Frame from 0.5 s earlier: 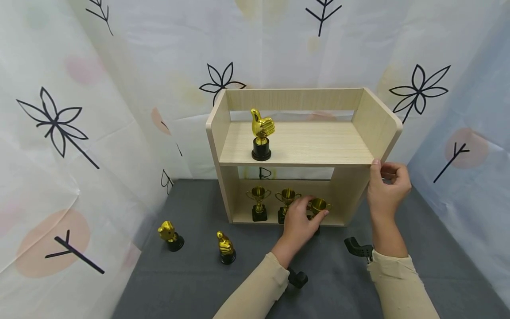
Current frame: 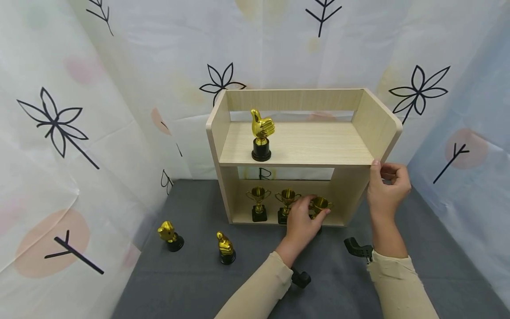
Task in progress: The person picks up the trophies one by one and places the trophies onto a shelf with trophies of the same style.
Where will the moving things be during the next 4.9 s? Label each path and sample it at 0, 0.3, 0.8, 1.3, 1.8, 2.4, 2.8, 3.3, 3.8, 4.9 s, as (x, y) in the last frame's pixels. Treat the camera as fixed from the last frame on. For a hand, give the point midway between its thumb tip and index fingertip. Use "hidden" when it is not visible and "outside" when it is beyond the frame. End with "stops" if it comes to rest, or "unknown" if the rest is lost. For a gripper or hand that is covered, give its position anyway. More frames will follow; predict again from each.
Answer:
left hand: (324, 204) (325, 203) (327, 201) (328, 198) (329, 197) (330, 198) (325, 204) (322, 211) (315, 216) (301, 235)

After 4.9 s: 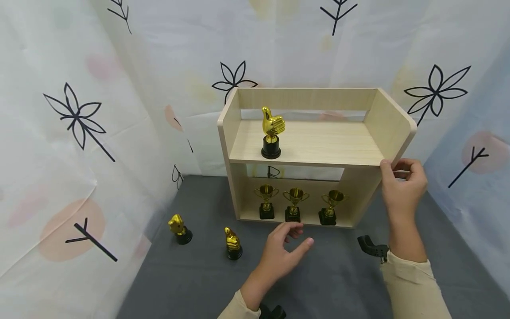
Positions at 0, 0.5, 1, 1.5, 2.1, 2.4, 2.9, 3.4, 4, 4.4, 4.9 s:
left hand: (308, 234) (294, 236) (290, 235) (285, 233) (254, 223) (242, 222) (233, 223) (232, 227) (232, 231) stops
right hand: (391, 162) (395, 152) stops

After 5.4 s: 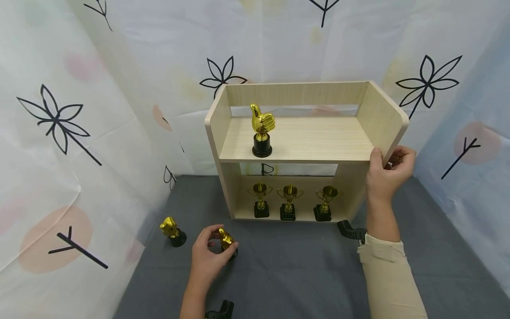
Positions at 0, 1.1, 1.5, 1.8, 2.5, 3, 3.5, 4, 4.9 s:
gold thumbs-up trophy with black base: (228, 243) (228, 243) (228, 244) (228, 244) (227, 244) (230, 243) (235, 240) (246, 237) (258, 226)
left hand: (229, 237) (229, 240) (230, 241) (230, 241) (230, 242) (233, 243) (239, 239) (250, 234) (263, 221)

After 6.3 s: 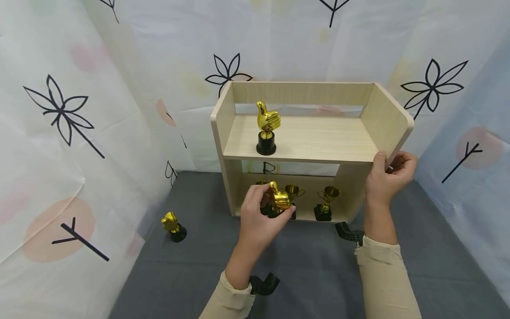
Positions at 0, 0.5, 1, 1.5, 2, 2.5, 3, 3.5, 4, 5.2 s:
gold thumbs-up trophy with black base: (278, 202) (281, 193) (280, 183) (283, 176) (286, 170) (290, 163) (292, 158) (296, 154) (299, 149) (303, 142)
left hand: (285, 199) (287, 189) (286, 180) (289, 171) (292, 166) (296, 158) (299, 154) (302, 150) (305, 144) (309, 137)

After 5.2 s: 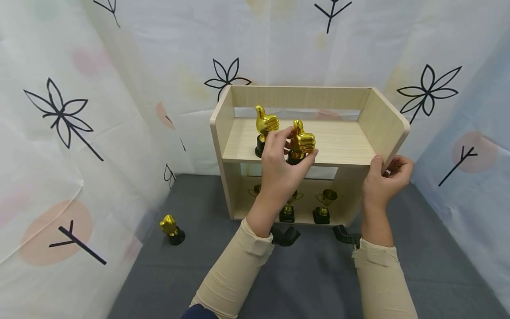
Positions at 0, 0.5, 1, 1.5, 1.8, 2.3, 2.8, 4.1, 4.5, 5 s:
gold thumbs-up trophy with black base: (301, 144) (301, 141) (304, 137) stops
left hand: (308, 140) (308, 136) (310, 133) (311, 129) (310, 128) (312, 129) (308, 130) (300, 145) (276, 160) (225, 177)

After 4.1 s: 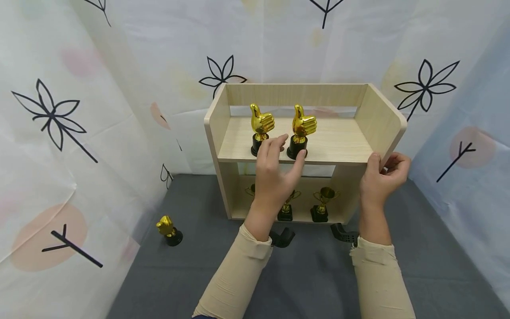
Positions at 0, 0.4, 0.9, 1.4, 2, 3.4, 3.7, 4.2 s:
left hand: (295, 144) (271, 159) (221, 178) (175, 203) (153, 214) (159, 223) stops

